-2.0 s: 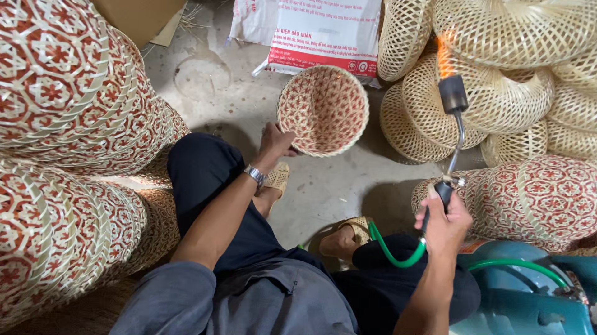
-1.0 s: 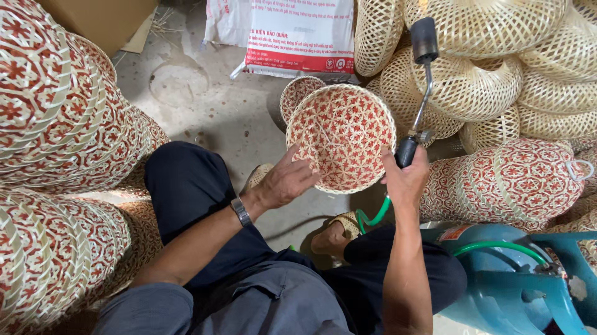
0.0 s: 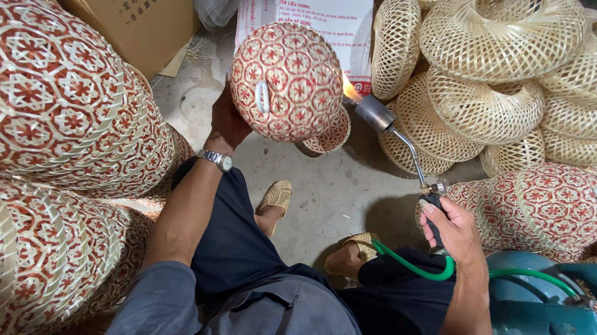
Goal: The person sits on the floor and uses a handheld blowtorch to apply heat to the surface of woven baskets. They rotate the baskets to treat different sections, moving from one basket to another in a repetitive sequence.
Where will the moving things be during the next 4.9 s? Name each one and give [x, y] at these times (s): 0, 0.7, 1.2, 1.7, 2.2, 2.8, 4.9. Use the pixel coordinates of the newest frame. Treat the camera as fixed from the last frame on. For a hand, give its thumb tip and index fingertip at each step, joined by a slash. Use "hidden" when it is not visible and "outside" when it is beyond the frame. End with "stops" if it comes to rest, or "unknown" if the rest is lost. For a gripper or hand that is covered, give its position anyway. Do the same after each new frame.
blowtorch with green hose: [416, 163] [386, 164] [383, 163] [457, 166] [528, 210] [552, 230] hidden
red-patterned woven basket: [286, 82] [285, 72] [304, 101] [319, 122] [462, 165] [557, 206] [547, 203]
red-patterned woven basket: [326, 130] [326, 130] [326, 130] [326, 130] [326, 130] [326, 130] [311, 130]
left hand: [228, 78]/[255, 68] [239, 85]/[255, 75] [271, 106]/[281, 104] [275, 110]/[284, 111] [423, 141]/[435, 142] [525, 174]/[512, 177] [296, 167]/[284, 158]
right hand: [425, 206]/[422, 216] [393, 204]/[394, 217] [395, 201]/[395, 212] [445, 201]/[439, 204] [490, 236]/[476, 235] [509, 254]/[512, 241] unknown

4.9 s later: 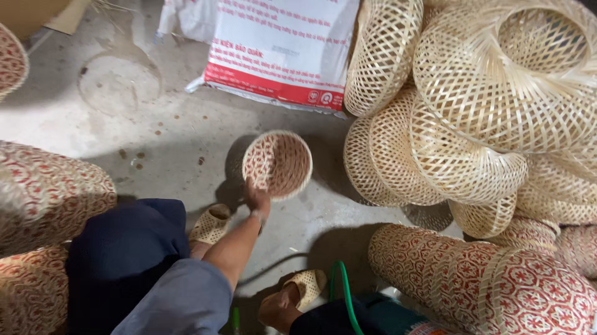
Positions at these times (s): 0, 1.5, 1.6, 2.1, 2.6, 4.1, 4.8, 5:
blowtorch with green hose: hidden [341, 253] [349, 259] [325, 255] [338, 268] [359, 262] [350, 261] [354, 269]
red-patterned woven basket: [277, 166] [281, 202] [277, 201] [276, 192] [256, 180] [292, 230] [268, 185] [258, 173]
left hand: [261, 186]/[248, 173] [247, 202]/[241, 170] [246, 200]/[237, 169] [244, 197]/[232, 168] [237, 200]/[219, 171] [249, 209]/[253, 193] [242, 191]/[228, 163] [234, 186]/[220, 159]

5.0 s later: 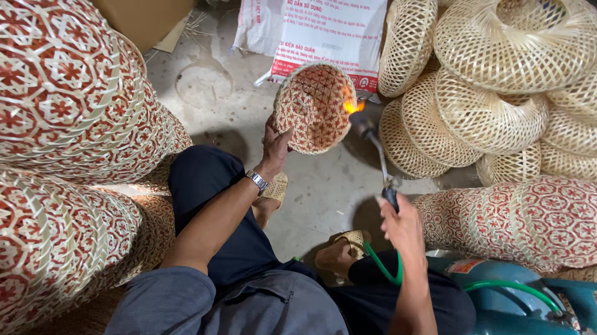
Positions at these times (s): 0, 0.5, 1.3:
blowtorch with green hose: [383, 166] [341, 168] [409, 132]
red-patterned woven basket: [314, 108] [325, 113] [341, 127]
left hand: [292, 128]/[281, 113] [297, 130]/[288, 114] [318, 163]/[312, 145]
right hand: [379, 201]/[380, 200] [348, 195]/[352, 197] [372, 160]/[381, 169]

